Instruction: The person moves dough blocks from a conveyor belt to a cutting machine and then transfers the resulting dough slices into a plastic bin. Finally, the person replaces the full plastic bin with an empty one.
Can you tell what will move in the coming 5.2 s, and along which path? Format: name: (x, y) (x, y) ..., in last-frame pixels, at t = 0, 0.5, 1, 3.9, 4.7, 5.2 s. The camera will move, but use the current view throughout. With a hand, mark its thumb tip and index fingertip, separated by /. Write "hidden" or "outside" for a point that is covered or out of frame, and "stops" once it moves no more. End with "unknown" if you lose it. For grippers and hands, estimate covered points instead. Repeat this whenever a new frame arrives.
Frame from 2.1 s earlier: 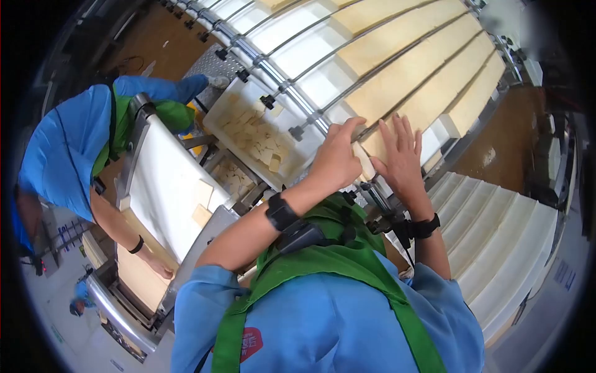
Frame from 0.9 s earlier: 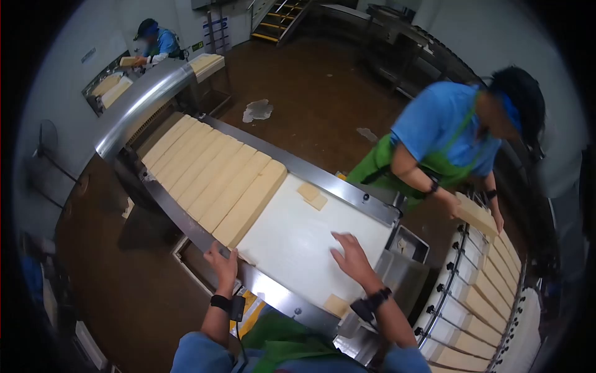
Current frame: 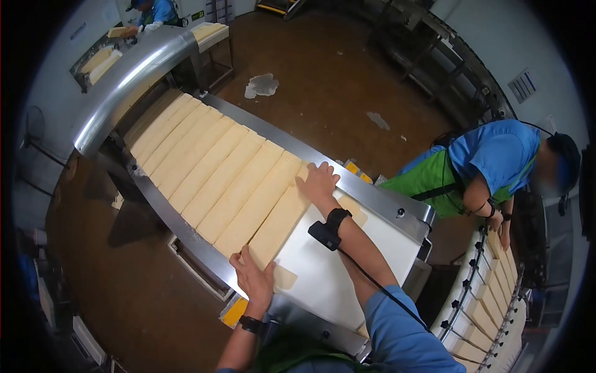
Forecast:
long pale dough block: (279, 222) (335, 255) (366, 280) hidden hidden hidden
long pale dough block: (259, 203) (259, 203) (259, 203) (259, 203) (305, 237) (303, 242)
left hand: (273, 265)/(245, 246) (301, 278)/(291, 249) (325, 289)/(329, 266) (381, 314)/(386, 301) (289, 286)/(265, 267) (294, 288)/(270, 267)
right hand: (299, 180)/(311, 169) (369, 235)/(384, 232) (399, 280)/(415, 278) outside (334, 206)/(339, 190) (323, 197)/(333, 187)

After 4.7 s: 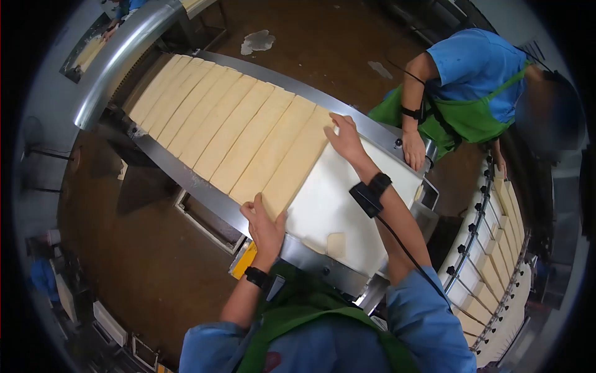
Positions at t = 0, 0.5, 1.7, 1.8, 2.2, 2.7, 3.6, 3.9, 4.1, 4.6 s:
long pale dough block: (298, 163) (294, 164) (470, 271) (477, 277) (476, 277) (485, 291) (480, 286) stops
long pale dough block: (273, 151) (273, 151) (273, 151) (273, 151) (273, 151) (291, 160) (323, 177) (313, 177) (314, 180) (369, 205)
left hand: (283, 214)/(258, 194) (289, 216)/(264, 195) (425, 258)/(444, 244) (443, 265)/(463, 251) (468, 275)/(482, 260) (464, 269)/(477, 258) (292, 223)/(267, 209) (301, 225)/(275, 206) (304, 226)/(279, 206) (330, 231)/(317, 200)
right hand: (326, 131)/(331, 115) (316, 125)/(326, 116) (477, 271)/(482, 273) (484, 277)/(488, 280) (478, 278)/(479, 283) (470, 273)/(482, 270) (365, 167)/(372, 150) (331, 133)/(339, 120) (330, 133)/(340, 123) (390, 181)/(405, 177)

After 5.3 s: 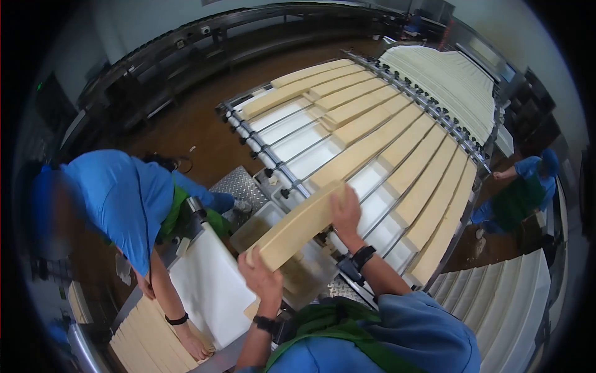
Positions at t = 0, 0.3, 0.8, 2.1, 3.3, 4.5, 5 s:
long pale dough block: (298, 227) (350, 194) (364, 181) (374, 177) stops
long pale dough block: (167, 334) (167, 334) (167, 334) (178, 327) (222, 284) (394, 198) (401, 201)
left hand: (269, 267)/(253, 248) (333, 223)/(321, 197) (325, 210)/(316, 193) (200, 350)/(188, 359) (222, 317)/(200, 308) (342, 237)/(353, 212) (274, 275)/(269, 264)
right hand: (331, 196)/(342, 184) (364, 170)/(374, 164) (343, 201)/(348, 181) (157, 303)/(151, 292) (235, 258)/(244, 242) (350, 238)/(352, 219) (348, 244)/(347, 237)

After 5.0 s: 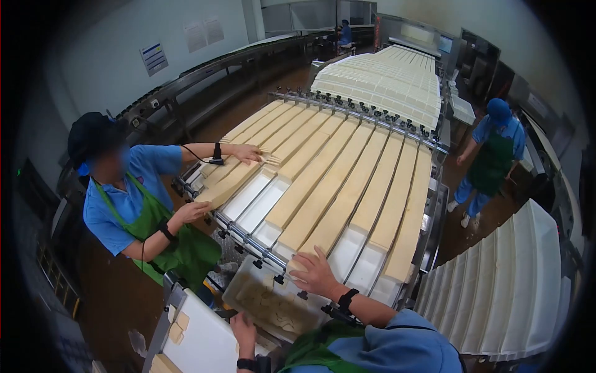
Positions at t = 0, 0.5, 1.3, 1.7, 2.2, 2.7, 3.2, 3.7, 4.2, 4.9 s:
long pale dough block: (331, 228) (338, 226) (326, 236) (317, 240) (310, 245) (311, 241) (275, 253) hidden hidden hidden
long pale dough block: hidden hidden hidden outside outside outside outside outside outside (194, 368)
left hand: (250, 321)/(243, 312) (268, 342)/(267, 336) (252, 347)/(247, 342) (254, 346)/(249, 340) (256, 347)/(251, 341) (253, 350)/(247, 343) outside outside outside outside
right hand: (297, 280)/(293, 274) (296, 278)/(293, 273) (296, 276)/(292, 272) (298, 273)/(294, 270) (297, 273)/(290, 270) (300, 270)/(291, 267) (256, 303)/(242, 291) (169, 367)/(160, 360) (165, 364)/(160, 354) (192, 338)/(194, 326)

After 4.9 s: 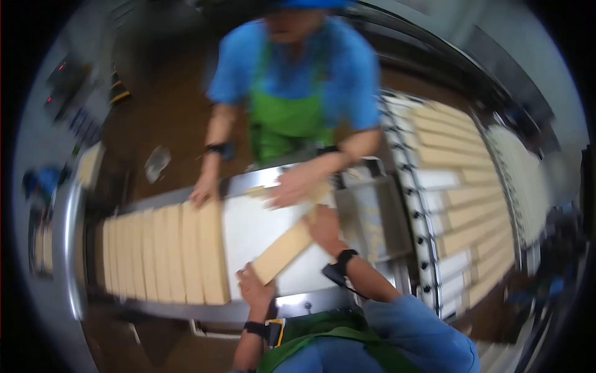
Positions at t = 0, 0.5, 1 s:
long pale dough block: (284, 250) (441, 254) (469, 263)
left hand: (272, 281)/(252, 263) (394, 273)/(400, 248) (457, 276)/(459, 256)
right hand: (305, 218)/(318, 210) (462, 244)/(466, 242) (472, 248)/(475, 249)

